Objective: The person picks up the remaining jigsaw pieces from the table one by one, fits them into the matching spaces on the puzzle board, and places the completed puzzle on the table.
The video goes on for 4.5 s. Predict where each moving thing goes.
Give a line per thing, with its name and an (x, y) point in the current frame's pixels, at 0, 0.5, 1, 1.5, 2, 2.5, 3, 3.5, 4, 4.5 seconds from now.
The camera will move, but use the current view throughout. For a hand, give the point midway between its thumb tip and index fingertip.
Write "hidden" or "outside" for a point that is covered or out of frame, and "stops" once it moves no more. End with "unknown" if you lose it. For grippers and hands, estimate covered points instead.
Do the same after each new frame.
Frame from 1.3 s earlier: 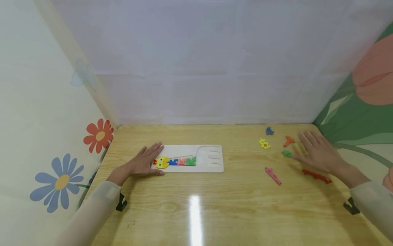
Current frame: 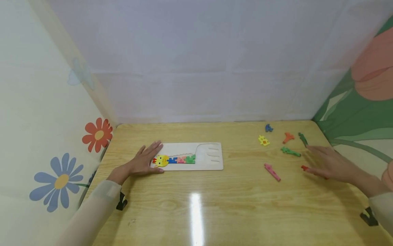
long red jigsaw piece: (314, 172) (314, 172) (314, 172) (314, 172) (315, 171) (315, 171) (315, 171) (314, 171) (313, 169) (310, 164)
right hand: (301, 160) (303, 167) (306, 172) (306, 173) (307, 173) (307, 173) (307, 173) (306, 173) (304, 172) (301, 167)

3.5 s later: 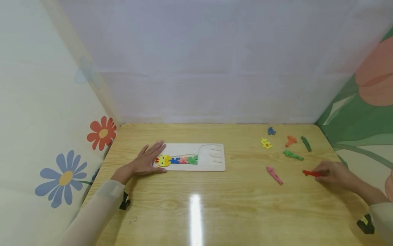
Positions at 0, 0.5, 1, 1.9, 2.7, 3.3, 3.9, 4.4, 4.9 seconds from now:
long red jigsaw piece: (317, 174) (315, 172) (313, 167) (304, 161) (292, 156) (286, 154) (278, 151) (271, 150) (265, 149)
right hand: (308, 177) (306, 175) (304, 170) (296, 164) (284, 159) (278, 157) (270, 154) (264, 153) (258, 152)

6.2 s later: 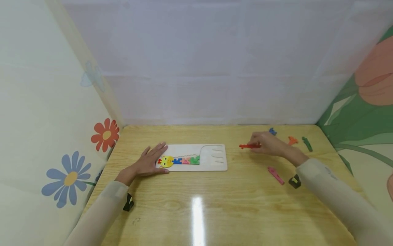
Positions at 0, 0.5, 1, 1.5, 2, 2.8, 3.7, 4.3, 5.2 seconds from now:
long red jigsaw piece: (251, 146) (245, 146) (240, 146) (234, 147) (228, 147) (217, 150) (208, 152) (203, 154) (194, 154)
right hand: (243, 149) (237, 149) (232, 149) (227, 149) (221, 150) (209, 153) (200, 155) (194, 156) (186, 157)

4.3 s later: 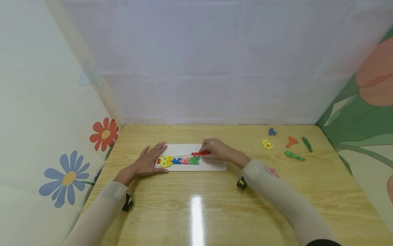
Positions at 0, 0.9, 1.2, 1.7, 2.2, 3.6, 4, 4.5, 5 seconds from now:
long red jigsaw piece: (202, 154) (194, 154) (192, 155) (189, 154) (186, 155) stops
right hand: (194, 156) (186, 157) (183, 157) (180, 157) (177, 157) stops

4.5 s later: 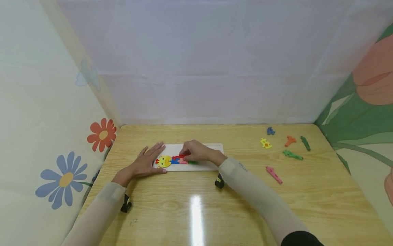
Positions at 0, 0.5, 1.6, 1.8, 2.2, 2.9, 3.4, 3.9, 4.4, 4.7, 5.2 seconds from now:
right hand: (174, 158) (175, 158) (175, 159) (176, 159) (179, 158) (190, 153) (198, 151) (207, 149) (216, 146) (221, 145) (229, 145)

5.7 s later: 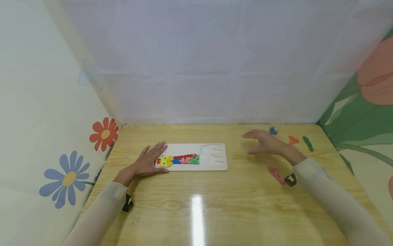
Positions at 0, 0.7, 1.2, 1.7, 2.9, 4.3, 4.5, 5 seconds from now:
right hand: (239, 145) (250, 143) (257, 143) (260, 143) stops

